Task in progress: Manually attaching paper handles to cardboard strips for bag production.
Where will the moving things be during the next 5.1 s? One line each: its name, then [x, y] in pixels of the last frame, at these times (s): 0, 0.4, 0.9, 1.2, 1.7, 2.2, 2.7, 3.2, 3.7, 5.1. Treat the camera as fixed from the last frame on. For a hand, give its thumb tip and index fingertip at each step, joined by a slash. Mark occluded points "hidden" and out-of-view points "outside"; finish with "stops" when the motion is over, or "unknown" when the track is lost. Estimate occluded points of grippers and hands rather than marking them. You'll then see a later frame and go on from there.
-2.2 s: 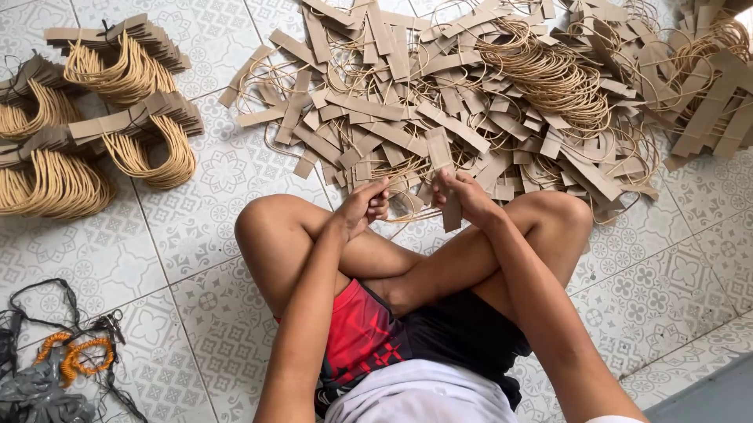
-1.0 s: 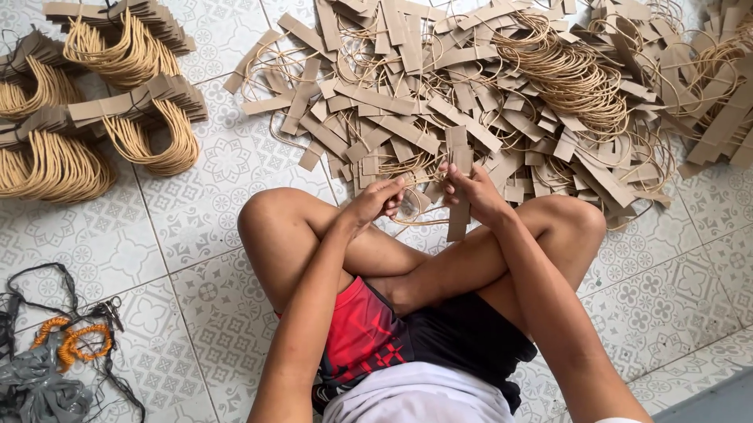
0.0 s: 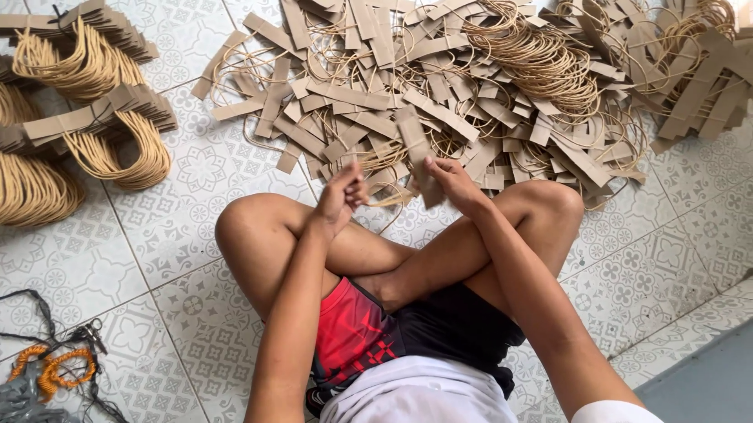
bunch of paper handles with cardboard strips: [398, 170] [367, 141] [351, 134] [365, 143] [376, 169] [377, 167] [413, 187] [406, 187] [402, 191] [401, 179]
paper handle with cardboard strip: hidden [383, 189] [394, 203] [455, 144] hidden hidden hidden hidden hidden hidden
left hand: [355, 160]/[358, 178] [312, 155]/[324, 170] [299, 158]/[314, 168] [310, 158]/[325, 169] [364, 170]/[374, 181] [360, 172]/[370, 183] [375, 181]/[384, 196] [381, 184]/[383, 164] [391, 188]/[397, 180] [354, 164]/[360, 182]
right hand: [417, 154]/[417, 178] [404, 218]/[395, 207] [419, 173]/[410, 161] [480, 146]/[484, 133] [389, 212]/[383, 205] [399, 191]/[408, 178] [413, 183]/[454, 134] [408, 172]/[427, 142] [402, 183]/[418, 157] [412, 164]/[412, 173]

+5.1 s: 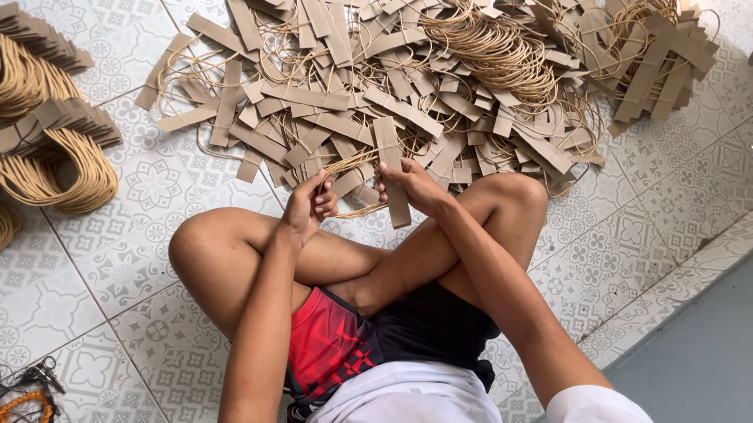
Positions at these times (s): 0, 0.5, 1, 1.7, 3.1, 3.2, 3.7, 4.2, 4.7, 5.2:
bunch of paper handles with cardboard strips: [369, 179] [311, 141] [289, 131] [295, 136] [288, 136] [287, 136] [287, 139] [315, 153] [324, 167] [333, 175]
small cluster of paper handles with cardboard strips: hidden hidden [336, 193] [341, 196] [382, 195] [379, 199] [385, 155] [421, 129] [397, 171] [374, 156]
left hand: [319, 167]/[327, 185] [241, 167]/[256, 181] [229, 175]/[243, 187] [234, 173]/[249, 187] [231, 172]/[247, 184] [231, 173]/[248, 184] [234, 172]/[253, 184] [259, 165]/[277, 183] [292, 164]/[311, 185] [368, 201]/[341, 183]
right hand: [379, 163]/[380, 172] [365, 183]/[357, 173] [361, 184]/[348, 170] [360, 208]/[355, 179] [407, 162]/[408, 179] [398, 175]/[402, 182] [413, 167]/[405, 157] [438, 167]/[439, 166] [423, 157]/[420, 152] [408, 155]/[404, 152]

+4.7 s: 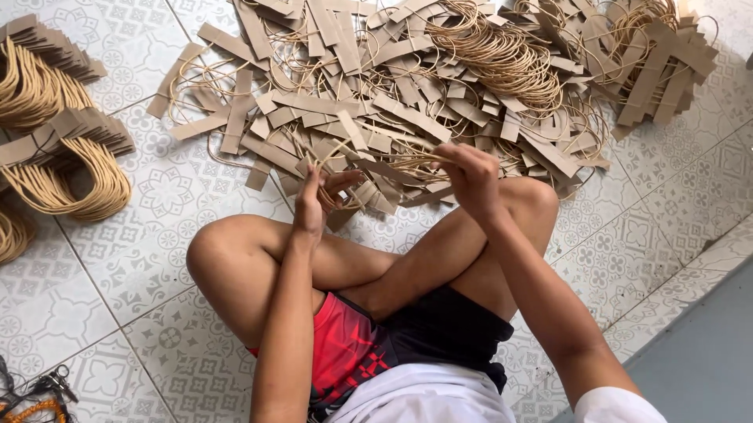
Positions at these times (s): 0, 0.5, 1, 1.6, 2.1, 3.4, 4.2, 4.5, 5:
bunch of paper handles with cardboard strips: [333, 167] [342, 175] [341, 179] [348, 166] [293, 166] [363, 190] [371, 196] [365, 206] [372, 216]
small cluster of paper handles with cardboard strips: [406, 170] [384, 156] [380, 149] [413, 161] [392, 207] hidden hidden hidden hidden
left hand: [302, 164]/[320, 185] [377, 200]/[349, 183] [373, 189]/[346, 179] [381, 201]/[351, 195] [313, 166]/[297, 175] [377, 204]/[378, 202] [365, 200]/[364, 185] [353, 199]/[352, 187] [357, 203]/[361, 202]
right hand: [433, 156]/[430, 152] [418, 155]/[415, 152] [410, 165]/[407, 144] [425, 166]/[423, 138] [403, 184]/[392, 161] [365, 192]/[360, 153] [380, 196]/[388, 188] [375, 202]/[381, 209] [371, 203]/[375, 199]

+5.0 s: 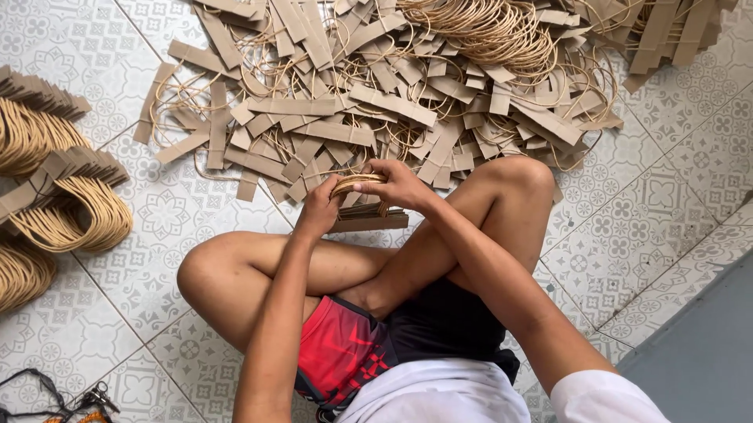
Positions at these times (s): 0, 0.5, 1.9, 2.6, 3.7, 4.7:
bunch of paper handles with cardboard strips: [362, 202] [359, 203] [360, 204] [248, 177] [289, 177] [313, 177]
paper handle with cardboard strip: hidden hidden hidden [346, 201] [365, 132] [325, 169]
left hand: [347, 189]/[350, 187] [344, 182]/[349, 197] [354, 188]/[350, 208] [217, 175]/[250, 193] [270, 162]/[287, 173] [346, 174]/[345, 175]
right hand: [357, 190]/[362, 185] [357, 175]/[370, 195] [357, 184]/[374, 197] [367, 182]/[356, 165] [416, 123]/[411, 135] [334, 164]/[330, 152]

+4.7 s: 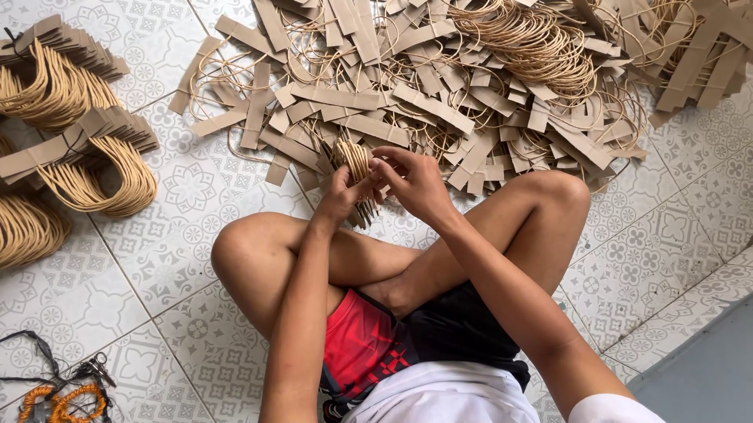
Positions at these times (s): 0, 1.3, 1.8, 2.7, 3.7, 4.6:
bunch of paper handles with cardboard strips: [353, 174] [392, 190] [354, 169] [346, 171] [345, 181] [363, 173]
few paper handles with cardboard strips: hidden hidden [441, 161] [437, 166] [461, 148] [384, 161]
left hand: [386, 174]/[381, 175] [394, 188]/[390, 205] [329, 162]/[340, 177] [331, 160]/[339, 176] [354, 168]/[357, 170] [389, 179]/[386, 174]
right hand: [378, 163]/[373, 151] [406, 169]/[407, 167] [445, 155]/[444, 152] [439, 168]/[441, 164] [486, 161]/[485, 159] [386, 193]/[385, 179]

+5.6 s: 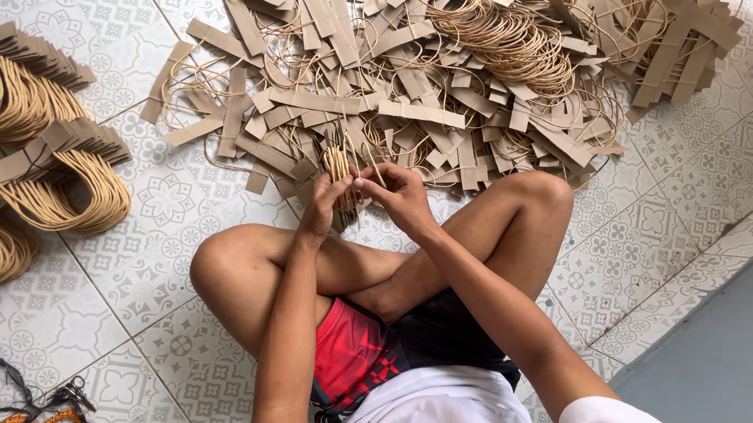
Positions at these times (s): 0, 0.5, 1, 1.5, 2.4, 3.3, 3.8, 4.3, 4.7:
bunch of paper handles with cardboard strips: [339, 176] [316, 180] [324, 173] [327, 179] [325, 192] [338, 191] [337, 179] [341, 187] [369, 207]
few paper handles with cardboard strips: [365, 162] [349, 157] [359, 166] [350, 153] [414, 186] [359, 205] [364, 196] [381, 196] hidden
left hand: [347, 178]/[352, 178] [341, 170]/[344, 168] [349, 180]/[347, 166] [358, 187]/[343, 192] [326, 175]/[337, 169] [352, 184]/[360, 193] [334, 181]/[343, 192] [344, 187]/[355, 196] [386, 218]/[387, 229]
right hand: [355, 184]/[359, 175] [360, 180]/[365, 175] [354, 194]/[357, 190] [351, 205]/[349, 198] [408, 169]/[403, 155] [366, 207]/[374, 162] [375, 188]/[384, 171] [372, 196]/[391, 154] [364, 201]/[391, 136]

